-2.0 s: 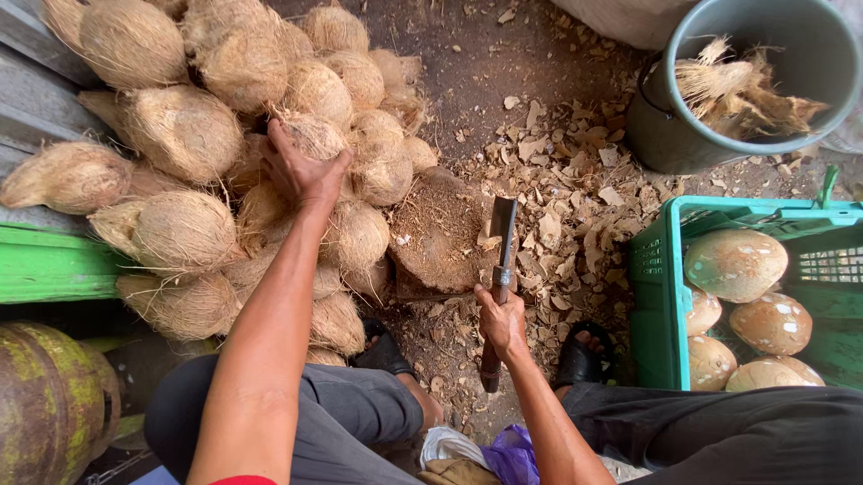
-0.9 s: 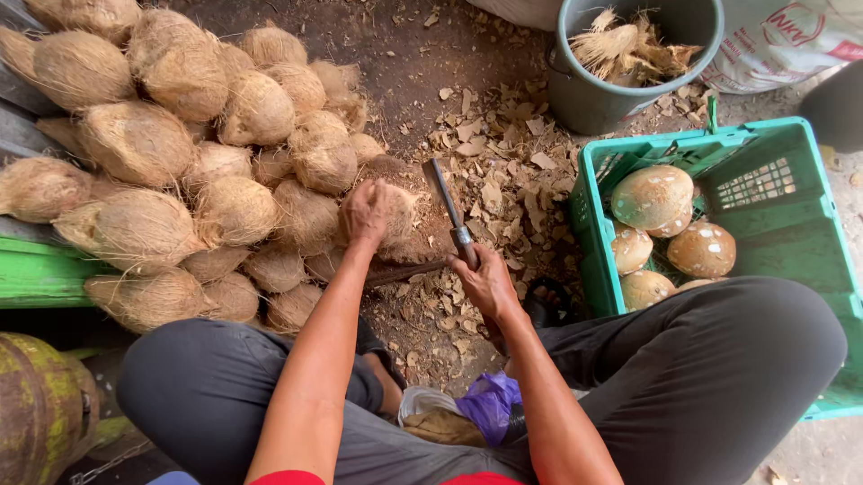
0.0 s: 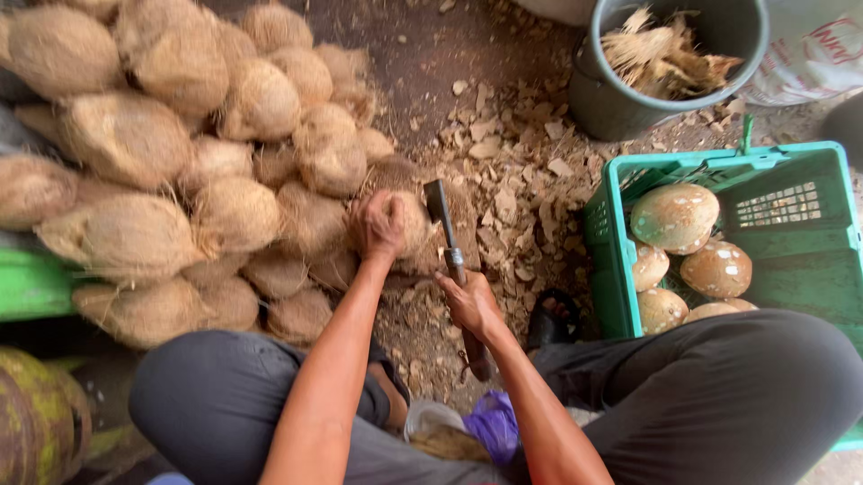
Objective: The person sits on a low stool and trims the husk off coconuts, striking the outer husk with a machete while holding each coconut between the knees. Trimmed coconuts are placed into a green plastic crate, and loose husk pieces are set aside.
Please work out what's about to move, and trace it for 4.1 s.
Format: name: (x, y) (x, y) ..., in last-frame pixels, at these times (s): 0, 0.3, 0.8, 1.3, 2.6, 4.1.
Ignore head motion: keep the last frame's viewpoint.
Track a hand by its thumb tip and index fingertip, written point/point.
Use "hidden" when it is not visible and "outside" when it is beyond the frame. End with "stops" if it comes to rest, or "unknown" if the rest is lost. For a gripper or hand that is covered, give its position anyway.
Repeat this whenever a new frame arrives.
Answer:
machete with wooden handle: (456, 264) (465, 250) (483, 240) (486, 233) (502, 215) (510, 227)
left hand: (394, 191)/(387, 190) (393, 195)/(388, 195) (421, 242)/(389, 169) (410, 202)/(378, 204) (390, 196)/(377, 197) (393, 199)/(382, 193)
right hand: (437, 274)/(440, 285) (444, 261)/(453, 276) (465, 251)/(474, 265) (469, 246)/(477, 249) (479, 238)/(487, 257) (469, 246)/(476, 272)

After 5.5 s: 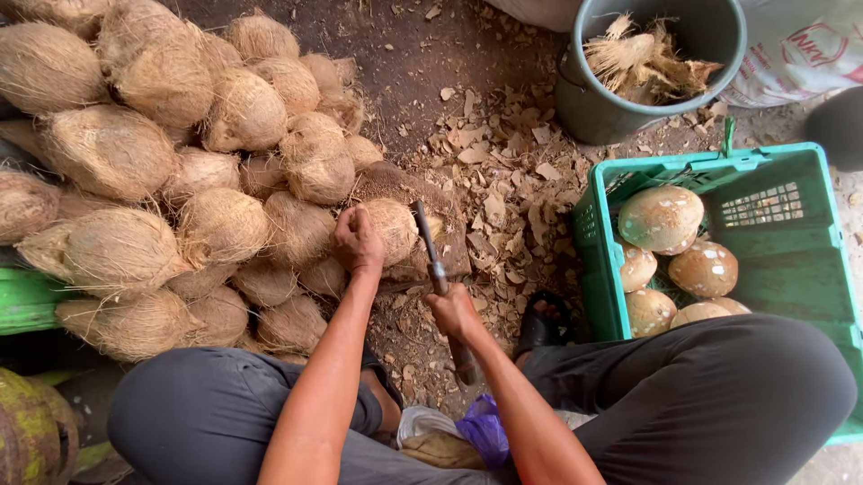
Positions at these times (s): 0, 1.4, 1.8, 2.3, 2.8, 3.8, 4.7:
brown fibrous coconut: (384, 230) (398, 214) (403, 212) (395, 215) (397, 223) (402, 225) (402, 228)
machete with wooden handle: (438, 276) (481, 254) (481, 254) (481, 254) (483, 252) (477, 227) (498, 235)
torn tuft of coconut husk: hidden (423, 249) (425, 248) (525, 140) (637, 21) stops
left hand: (357, 204)/(366, 219) (424, 214)/(401, 185) (426, 191)/(400, 181) (412, 196)/(379, 184) (403, 201)/(375, 178) (392, 195)/(379, 204) (384, 198)/(376, 211)
right hand: (425, 299)/(430, 306) (414, 251)/(419, 248) (417, 272)/(425, 289) (549, 153)/(567, 147) (477, 269)/(504, 257) (469, 263)/(473, 262) (464, 271)/(471, 290)

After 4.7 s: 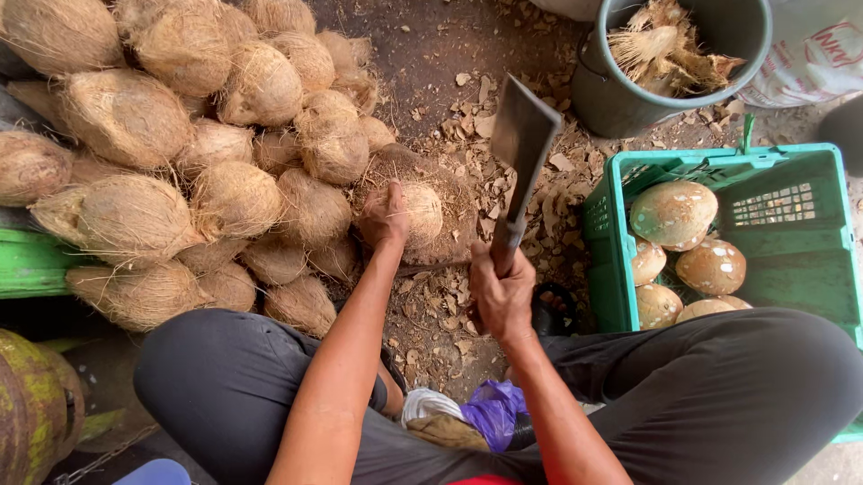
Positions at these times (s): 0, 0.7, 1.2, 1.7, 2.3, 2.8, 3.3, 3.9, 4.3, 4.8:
machete with wooden handle: (511, 222) (469, 235) (468, 241) (459, 246) (469, 255) (467, 258) (483, 232) (468, 257) stops
left hand: (393, 183)/(384, 196) (394, 184)/(392, 199) (400, 188)/(395, 205) (400, 186)/(392, 205) (400, 180)/(397, 198) (404, 187)/(396, 204) (396, 195)/(397, 205) (403, 188)/(396, 206) (411, 185)/(400, 202) (399, 187)/(392, 203)
right hand: (473, 258)/(479, 278) (452, 261)/(451, 275) (450, 258)/(458, 278) (449, 263)/(453, 278) (459, 274)/(467, 288) (457, 278)/(463, 288) (465, 256)/(468, 275) (456, 273)/(458, 285) (452, 266)/(460, 285) (449, 268)/(459, 285)

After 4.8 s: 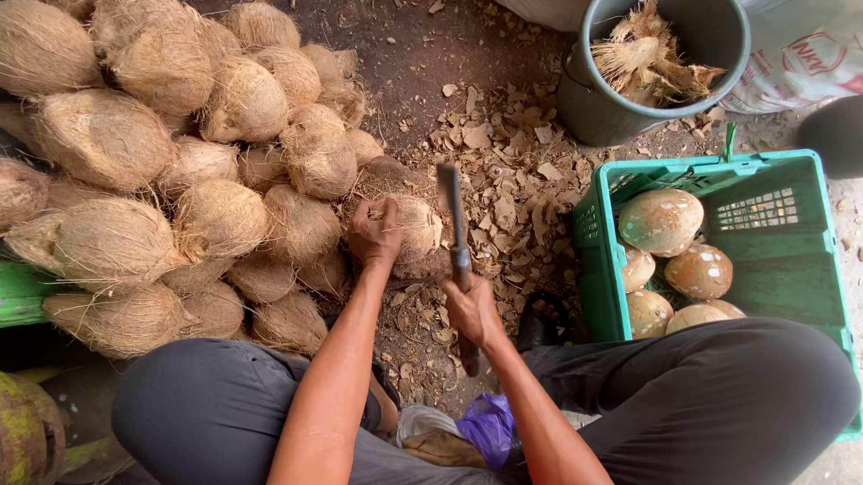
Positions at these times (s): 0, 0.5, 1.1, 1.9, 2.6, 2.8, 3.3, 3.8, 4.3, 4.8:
brown fibrous coconut: (406, 228) (388, 225) (394, 221) (395, 223) stops
machete with wooden handle: (460, 261) (513, 251) (526, 247) (489, 232) (446, 249) (484, 233) (440, 261) (451, 248) (448, 244) (460, 244)
left hand: (388, 199)/(382, 214) (372, 192)/(373, 200) (374, 190)/(372, 206) (376, 184)/(379, 215) (377, 184)/(387, 211) (377, 186)/(384, 210) (379, 187)/(384, 211) (379, 190)/(387, 214) (378, 188)/(378, 208) (394, 193)/(380, 199)
right hand: (441, 279)/(451, 296) (491, 264)/(495, 273) (509, 261)/(512, 268) (461, 261)/(464, 277) (432, 269)/(437, 284) (442, 256)/(448, 284) (428, 271)/(431, 287) (434, 269)/(439, 286) (435, 267)/(440, 281) (444, 255)/(453, 264)

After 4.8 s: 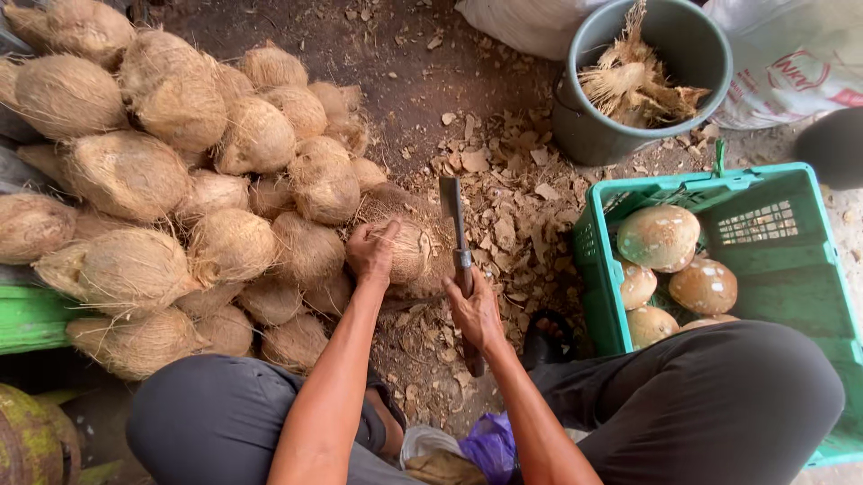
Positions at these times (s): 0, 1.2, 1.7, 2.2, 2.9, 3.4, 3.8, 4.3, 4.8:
machete with wooden handle: (462, 264) (446, 277) (451, 268) (450, 290) (457, 277) (452, 272) (453, 271) (454, 273) (449, 278)
left hand: (398, 217)/(385, 223) (389, 216)/(389, 228) (391, 219)/(391, 229) (382, 223)/(384, 222) (394, 216)/(399, 226) (390, 218)/(397, 231) (390, 222)/(399, 239) (388, 222)/(391, 230) (391, 221)/(394, 234)
right hand: (447, 276)/(456, 284) (433, 292)/(445, 311) (438, 283)/(444, 298) (435, 302)/(448, 318) (442, 291)/(453, 308) (438, 289)/(446, 304) (440, 285)/(453, 306) (443, 295)/(452, 308) (447, 297)/(454, 308)

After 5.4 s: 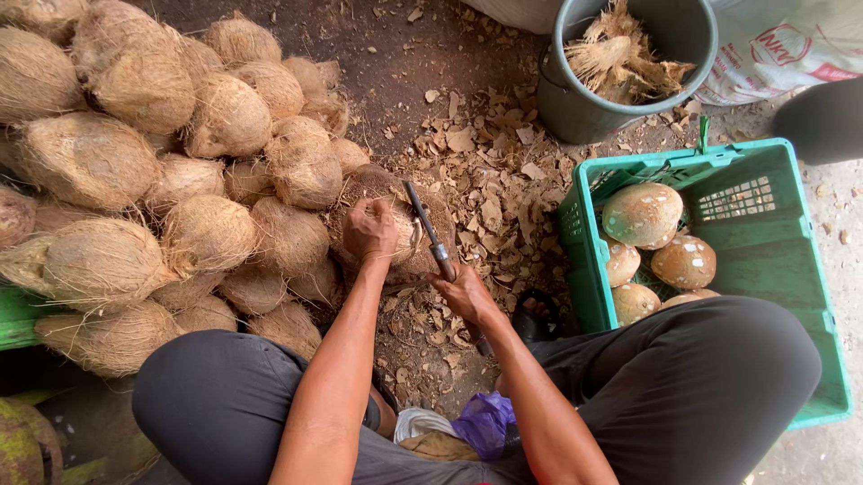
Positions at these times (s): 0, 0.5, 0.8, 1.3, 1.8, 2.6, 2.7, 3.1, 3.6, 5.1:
machete with wooden handle: (441, 257) (441, 256) (460, 233) (452, 264) (448, 271) (457, 244) (445, 256) (453, 254) (430, 266) (457, 241)
right hand: (428, 276)/(445, 287) (428, 280)/(442, 294) (439, 263)/(452, 278) (437, 282)/(439, 285) (432, 291)/(451, 299) (434, 267)/(449, 288) (422, 275)/(435, 292) (425, 277)/(427, 286) (419, 283)/(425, 297) (434, 265)/(434, 270)

